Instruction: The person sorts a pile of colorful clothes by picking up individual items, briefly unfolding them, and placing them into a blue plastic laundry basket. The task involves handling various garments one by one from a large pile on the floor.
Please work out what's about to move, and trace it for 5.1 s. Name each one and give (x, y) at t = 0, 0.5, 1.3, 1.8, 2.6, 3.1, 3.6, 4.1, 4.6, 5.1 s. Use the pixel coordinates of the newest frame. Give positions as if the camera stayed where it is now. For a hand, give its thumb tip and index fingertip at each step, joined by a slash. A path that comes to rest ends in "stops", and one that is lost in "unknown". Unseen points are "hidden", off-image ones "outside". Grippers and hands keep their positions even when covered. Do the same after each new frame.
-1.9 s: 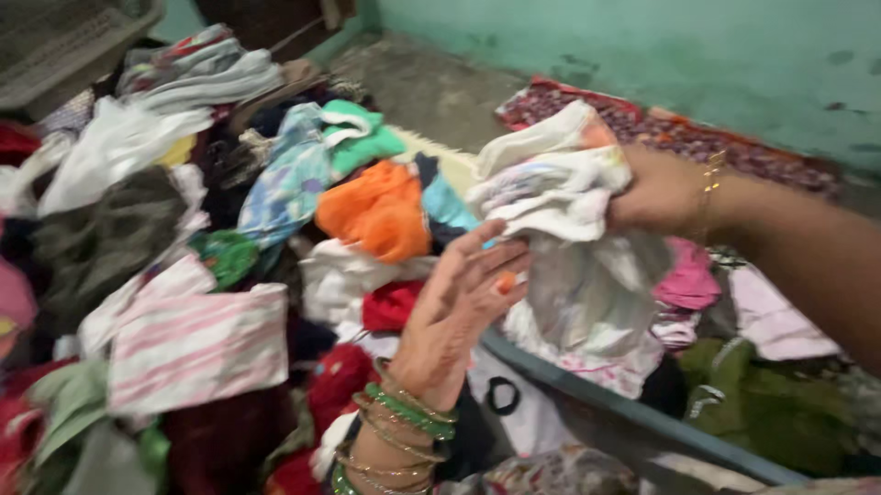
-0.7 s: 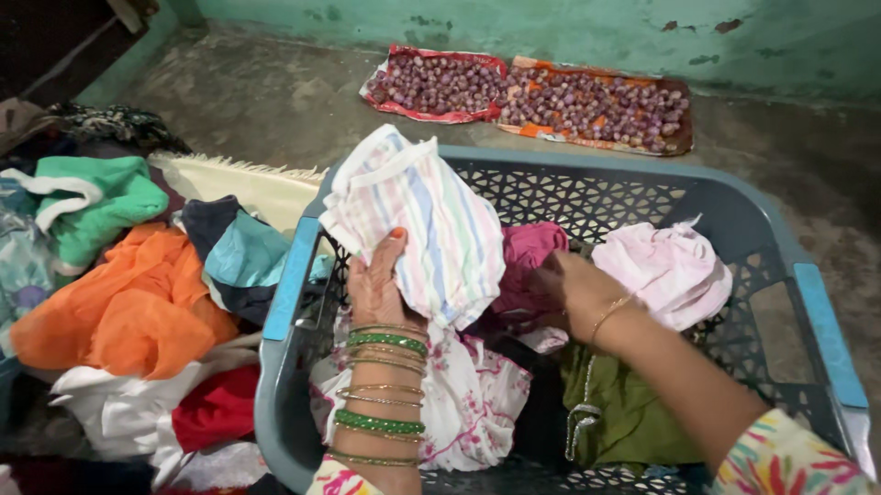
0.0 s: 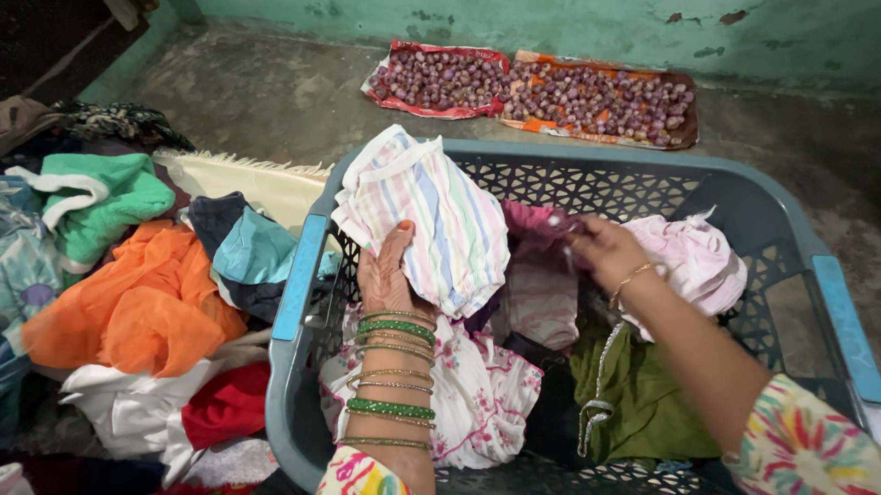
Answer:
pastel-striped white clothes bundle: (427, 224) (452, 233) (394, 210) (391, 250) (442, 244) (336, 268) outside outside outside outside
magenta garment: (537, 234) (693, 190) (569, 268) (552, 406) stops
pink-and-white striped cloth: outside outside outside outside outside outside outside outside outside (389, 292)
dark purple garment: hidden (491, 253) (491, 253) (491, 253) (514, 238) (473, 225) (415, 253) stops
left hand: (405, 233)/(396, 225) (435, 239)/(424, 228) (379, 224)/(355, 213) (376, 250)/(358, 236) (415, 254)/(406, 240) (339, 269)/(314, 242) outside outside outside (174, 453)/(181, 388)
right hand: (574, 243)/(565, 235) (738, 167)/(724, 148) (596, 249)/(580, 223) (555, 432)/(535, 422) (495, 255)/(504, 241) (475, 281)/(468, 264) (138, 429)/(149, 403) outside/(34, 490) outside (402, 279)/(403, 257)

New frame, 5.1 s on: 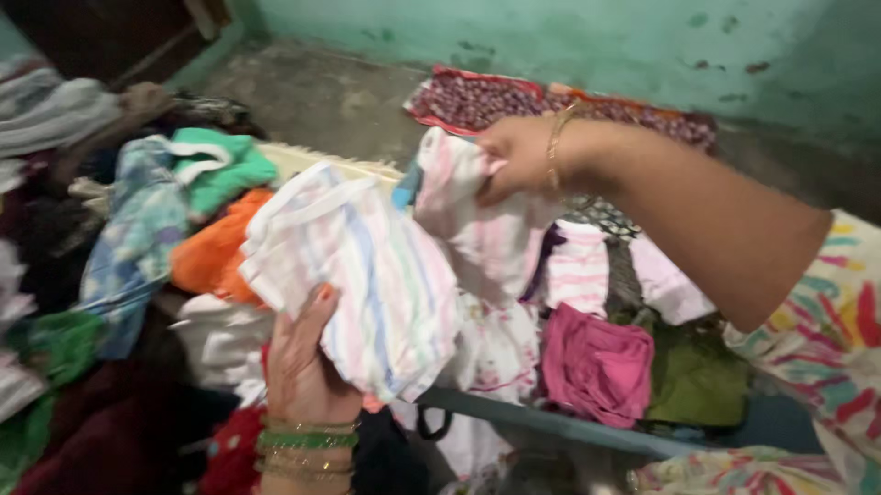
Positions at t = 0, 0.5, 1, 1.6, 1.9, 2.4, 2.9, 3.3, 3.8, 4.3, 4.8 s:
pastel-striped white clothes bundle: (355, 279) (515, 210) (604, 221) (585, 197) (576, 222) (587, 243) stops
pink-and-white striped cloth: (475, 220) (589, 224) hidden hidden hidden hidden hidden hidden hidden hidden hidden
white cloth with pink dots: outside outside outside outside outside outside outside outside outside (319, 206) (510, 170)
left hand: (332, 300)/(327, 265) (478, 224)/(466, 211) (569, 217)/(546, 210) (579, 266)/(557, 222) (574, 292)/(562, 259) (303, 276)/(282, 248) (30, 407)/(4, 403) outside outside (290, 277)/(235, 217) (446, 180)/(453, 147)
right hand: (490, 206)/(487, 194) (568, 269)/(569, 244) (644, 203)/(604, 218) (578, 246)/(566, 209) (566, 273)/(551, 241) (401, 272)/(382, 244) (136, 377)/(111, 365) outside (82, 245)/(37, 253) (357, 93)/(328, 92) (563, 161)/(552, 148)

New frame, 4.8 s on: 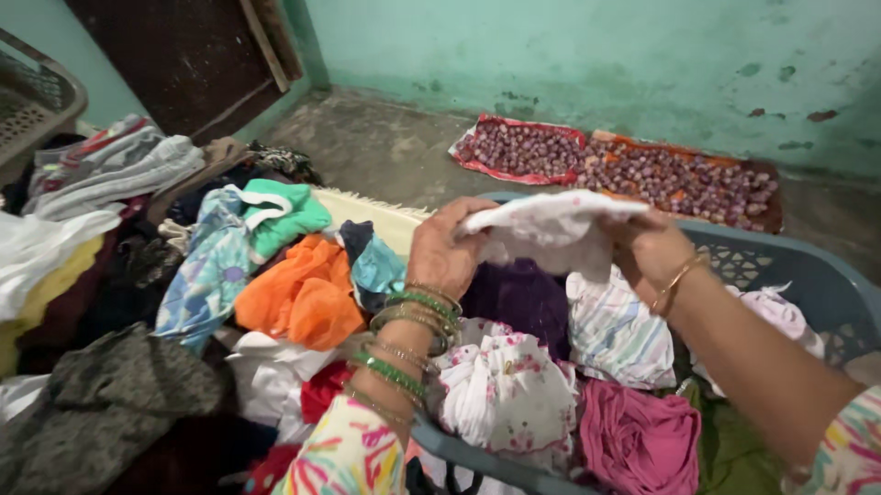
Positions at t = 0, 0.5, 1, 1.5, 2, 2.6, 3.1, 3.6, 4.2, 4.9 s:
white cloth with pink dots: (551, 231) (553, 276) (537, 282) (530, 283) (523, 297) stops
olive-gray patterned garment: (110, 412) (110, 412) (110, 412) (110, 412) (110, 412) (120, 383) (327, 372) (419, 282) (593, 170) (733, 271)
left hand: (485, 240)/(493, 209) (500, 238)/(493, 219) (532, 311)/(527, 266) (525, 331)/(511, 299) (209, 398)/(154, 372) (132, 403)/(126, 371) (194, 382)/(192, 378) (331, 270)/(342, 239) (535, 168)/(517, 128) (651, 259)/(669, 226)
right hand: (607, 221)/(596, 207) (592, 277)/(586, 271) (545, 321)/(547, 271) (549, 326)/(545, 290) (372, 382)/(360, 353) (216, 462)/(184, 416) (277, 272)/(271, 266) (464, 116)/(428, 141) (767, 153)/(744, 126) (787, 237)/(766, 223)

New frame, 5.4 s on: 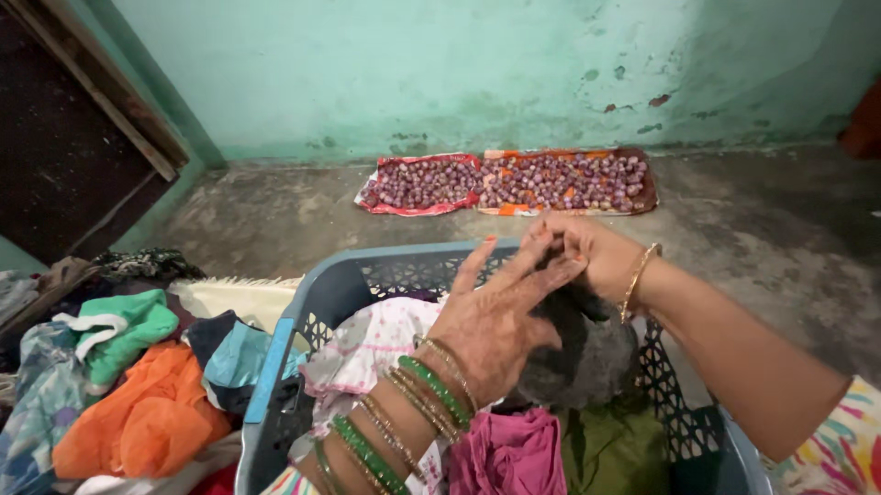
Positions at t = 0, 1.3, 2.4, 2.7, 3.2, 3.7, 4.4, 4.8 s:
olive-gray patterned garment: (578, 344) (488, 332) (580, 333) (576, 317) (581, 328) hidden hidden hidden
pale pink garment: hidden (575, 323) (606, 423) stops
light blue and navy clothes bundle: (237, 360) (237, 360) (237, 360) (237, 360) (237, 360) (237, 360) (272, 349) (286, 348)
left hand: (523, 340)/(549, 339) (458, 329)/(441, 297) (543, 317)/(538, 296) (549, 350)/(554, 335) (492, 372)/(491, 345) outside (198, 490)/(153, 452) (197, 494)/(177, 452)
right hand: (543, 272)/(527, 252) (609, 356)/(563, 319) (655, 309)/(656, 318) (603, 381)/(582, 325) (588, 374)/(600, 361) (280, 376)/(282, 370) (247, 342)/(281, 312) (246, 322)/(281, 325)

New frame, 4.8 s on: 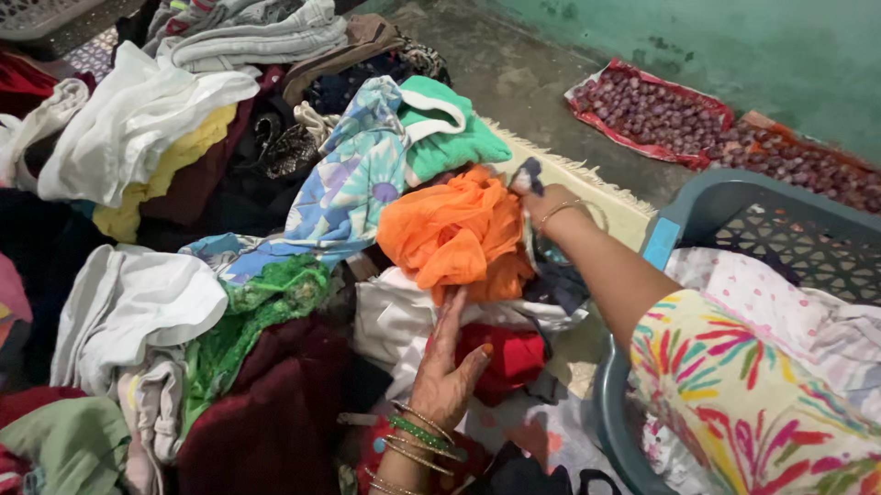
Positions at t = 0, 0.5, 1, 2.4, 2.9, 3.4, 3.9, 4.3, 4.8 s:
light blue and navy clothes bundle: (544, 241) (634, 164) (757, 413) outside (795, 324) (759, 310) (746, 345) stops
green embroidered cloth: (262, 309) (262, 309) (262, 309) (262, 309) (262, 309) (262, 309) (262, 309) (262, 309) (262, 278)
left hand: (494, 349)/(460, 290) (467, 345)/(454, 299) (538, 349)/(636, 284) (814, 229)/(880, 235) (712, 308)/(709, 287) (672, 341)/(676, 288) (737, 362)/(727, 328) (327, 343)/(306, 309) (356, 290)/(326, 249)
right hand: (517, 191)/(535, 213) (673, 108)/(656, 107) (771, 263)/(682, 248) outside (720, 388)/(696, 337) (697, 379)/(692, 324) (717, 384)/(703, 346) (523, 428)/(512, 380) (459, 394)/(442, 348)

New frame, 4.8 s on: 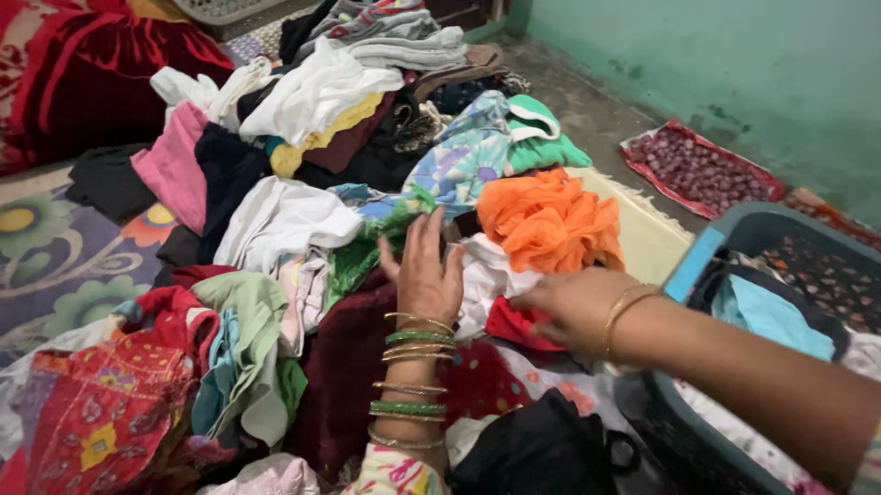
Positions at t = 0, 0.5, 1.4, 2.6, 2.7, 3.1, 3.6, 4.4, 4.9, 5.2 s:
green embroidered cloth: (385, 234) (689, 392) outside (814, 333) (811, 359) (772, 424) (766, 416) (570, 342) (624, 460) (624, 460)
left hand: (458, 251)/(439, 216) (703, 294)/(703, 237) outside (709, 280)/(705, 266) (688, 300)/(694, 293) (701, 379)/(697, 374) (693, 451)/(684, 412) (486, 303)/(512, 293) (523, 344)/(524, 324) (513, 345)/(513, 315)
right hand: (535, 336)/(521, 303) (689, 307)/(656, 274) outside (863, 357)/(866, 340) (843, 398)/(838, 375) (795, 439)/(762, 410) (798, 430)/(773, 397) (676, 341)/(667, 317) (645, 342)/(622, 327) (623, 340)/(605, 330)

